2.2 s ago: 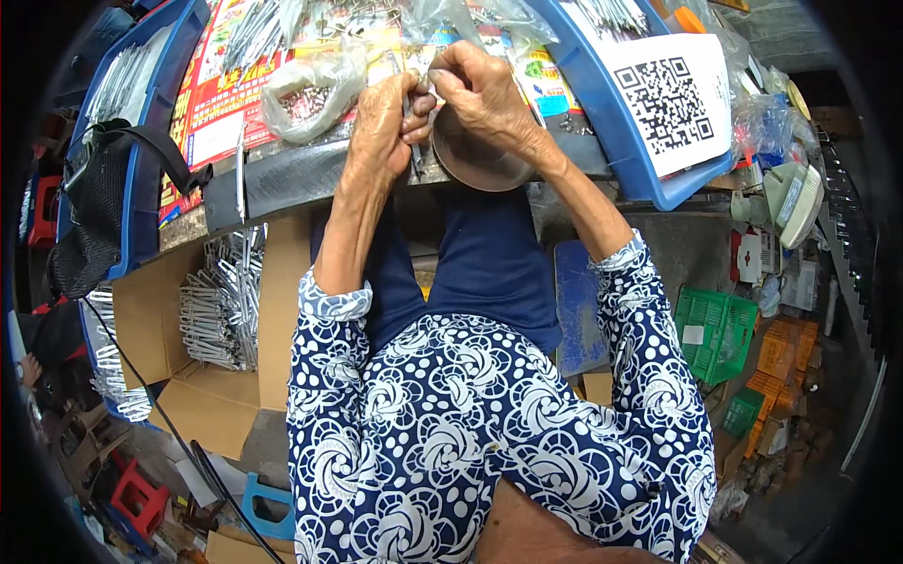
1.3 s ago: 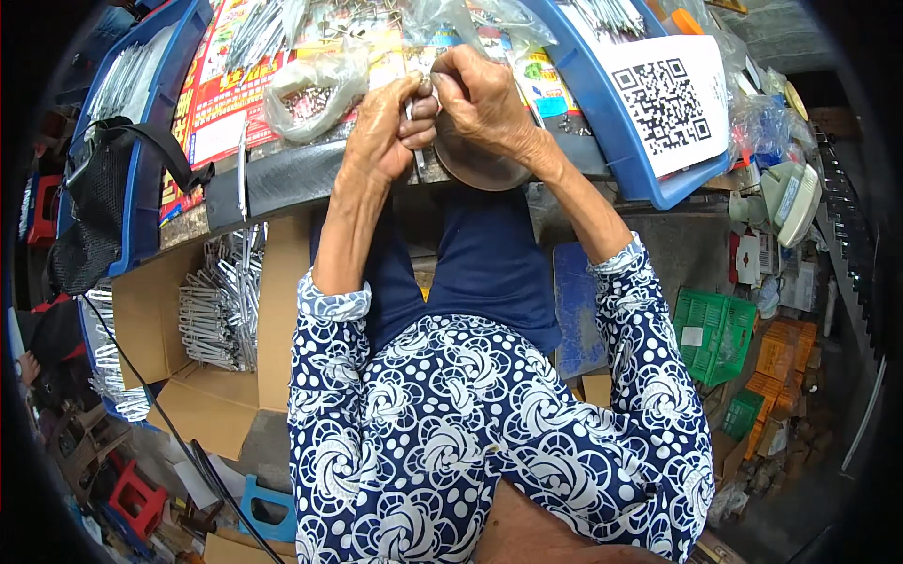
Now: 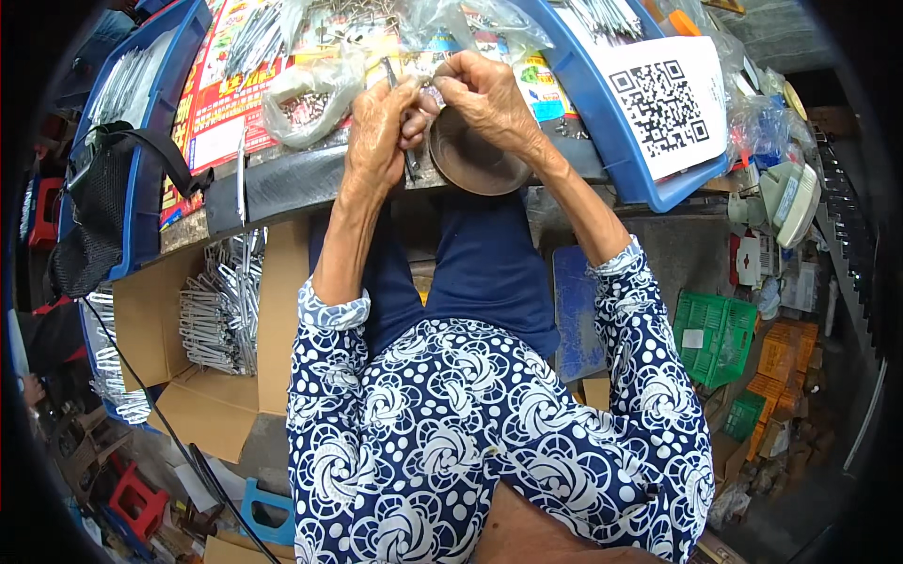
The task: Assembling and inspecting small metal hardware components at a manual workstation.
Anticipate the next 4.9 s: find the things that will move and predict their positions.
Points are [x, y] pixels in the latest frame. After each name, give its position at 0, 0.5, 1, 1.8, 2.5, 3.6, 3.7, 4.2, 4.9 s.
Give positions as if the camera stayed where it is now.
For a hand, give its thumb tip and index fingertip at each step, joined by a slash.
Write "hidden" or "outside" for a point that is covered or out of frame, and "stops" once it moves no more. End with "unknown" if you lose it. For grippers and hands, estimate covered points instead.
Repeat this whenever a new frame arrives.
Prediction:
metal compass leg with end clamp: [401, 120] [396, 109] [394, 111] [383, 108] [373, 116] [373, 135] [373, 135] [373, 144] [386, 154]
left hand: [416, 81]/[426, 86] [422, 86]/[429, 88] [416, 79]/[423, 90] [411, 79]/[412, 78] [398, 82]/[400, 85] [391, 102]/[395, 103] [393, 102]/[397, 104] [394, 106]/[397, 108] [399, 111]/[403, 112]
right hand: [440, 83]/[442, 84] [438, 83]/[439, 87] [432, 83]/[431, 87] [425, 81]/[425, 81] [443, 78]/[445, 77] [497, 46]/[485, 39] [495, 47]/[484, 38] [493, 50]/[484, 40] [443, 96]/[444, 100]

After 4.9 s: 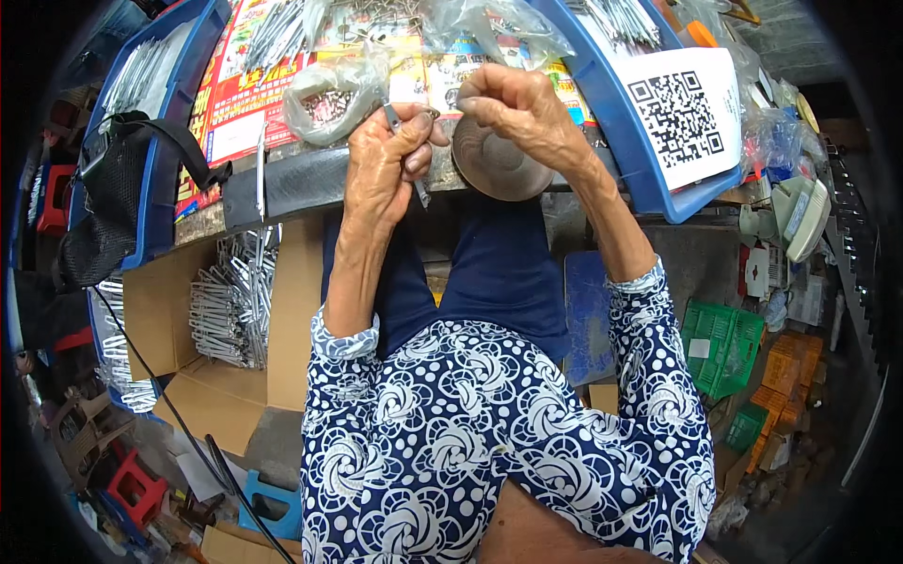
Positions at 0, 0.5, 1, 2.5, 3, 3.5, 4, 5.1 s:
metal compass leg with end clamp: [408, 155] [402, 145] [402, 144] [422, 174] [420, 175] [425, 170] [426, 168] [430, 163]
thin threaded rod with thumbwheel: hidden [441, 121] [441, 125] [432, 140] [429, 138] [438, 143] [437, 145] [429, 142]
left hand: [423, 113]/[426, 114] [434, 123]/[435, 118] [438, 130]/[442, 124] [413, 147]/[438, 126] [412, 144]/[434, 128] [426, 150]/[424, 139] [429, 150]/[430, 135] [424, 149]/[424, 125]
right hand: [467, 100]/[468, 104] [462, 127]/[461, 129] [460, 127]/[461, 134] [449, 139]/[447, 142] [445, 138]/[443, 142] [449, 141]/[446, 146] [450, 140]/[442, 144] [448, 133]/[441, 138]

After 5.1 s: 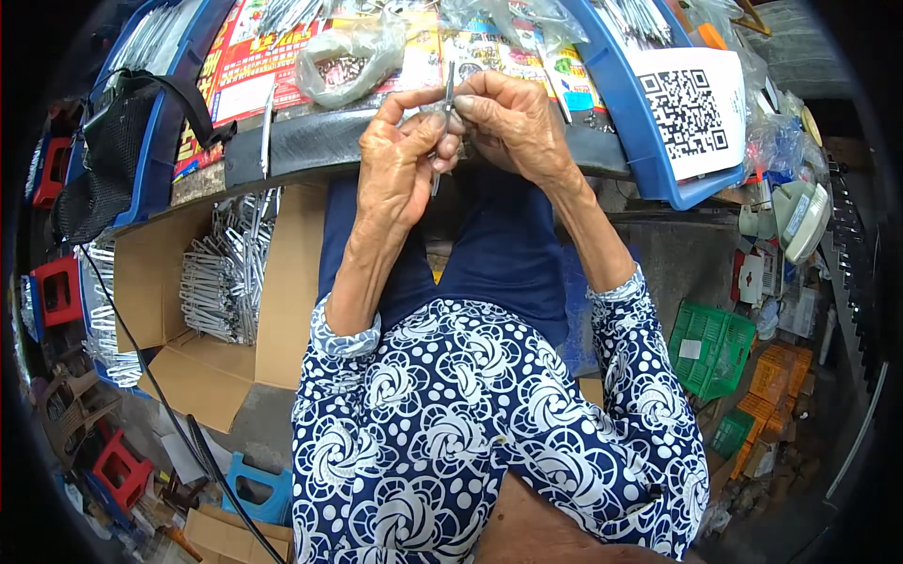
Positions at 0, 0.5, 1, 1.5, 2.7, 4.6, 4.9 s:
metal compass leg with end clamp: [443, 130] [445, 125] [444, 125] [444, 120] [447, 136] [467, 160] [464, 167]
pointed metal compass leg: [267, 134] [267, 134] [267, 134] [267, 134] [267, 134] [410, 154] [413, 141]
thin threaded rod with thumbwheel: [443, 109] [434, 111] [434, 110] [431, 109] [433, 107] [422, 132] [407, 145]
left hand: [439, 115]/[439, 93] [451, 123]/[439, 104] [448, 123]/[434, 101] [446, 116]/[426, 108] [423, 149]/[424, 137] [418, 140]/[408, 116] [425, 146]/[404, 130]
right hand: [463, 101]/[455, 106] [462, 106]/[458, 110] [451, 108]/[454, 110] [446, 104]/[450, 108] [447, 100]/[453, 104] [482, 124]/[451, 124] [476, 129]/[446, 130]

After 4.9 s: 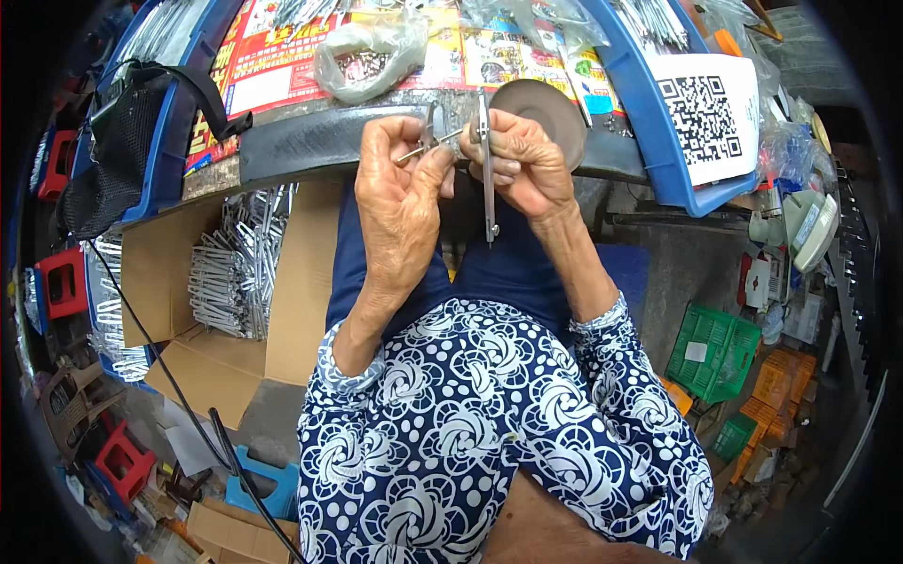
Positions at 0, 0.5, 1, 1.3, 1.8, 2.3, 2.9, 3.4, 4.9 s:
metal compass leg with end clamp: [487, 169] [482, 178] [495, 183] [488, 198] [494, 192] [514, 174] [501, 178] [492, 184] [487, 184]
pointed metal compass leg: [436, 141] [413, 114] [424, 126] [432, 130] [443, 126] [445, 134] [460, 156] [458, 163] [447, 190]
thin threaded rod with thumbwheel: [430, 145] [414, 117] [428, 129] [432, 135] [444, 130] [451, 137] [460, 156] [465, 156] [456, 164]
left hand: [450, 147]/[429, 130] [433, 118]/[426, 96] [445, 130]/[442, 113] [458, 128]/[460, 125] [465, 123]/[467, 129] [466, 142]/[467, 123] [476, 162]/[467, 144] [469, 170]/[463, 149] [459, 167]/[465, 164]
right hand: [500, 131]/[468, 131] [493, 141]/[465, 143] [503, 138]/[468, 141] [486, 154]/[469, 165] [494, 154]/[468, 155] [517, 138]/[494, 142] [505, 139]/[472, 129] [501, 146]/[474, 143] [492, 161]/[484, 160]

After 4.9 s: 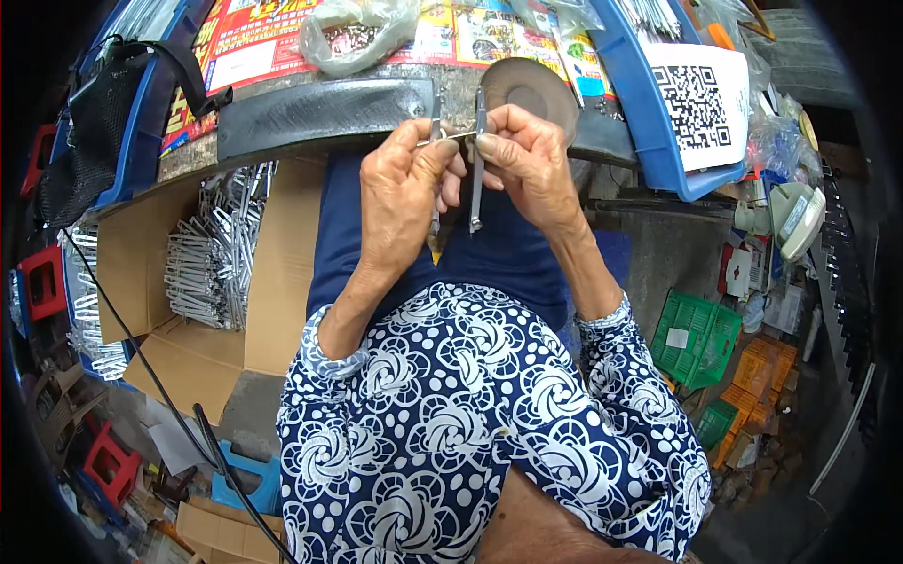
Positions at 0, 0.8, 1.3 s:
left hand: [450, 141]/[456, 139] [453, 152]/[454, 148] [436, 143]/[437, 145]
right hand: [485, 136]/[476, 136] [474, 151]/[470, 150] [476, 152]/[471, 151]

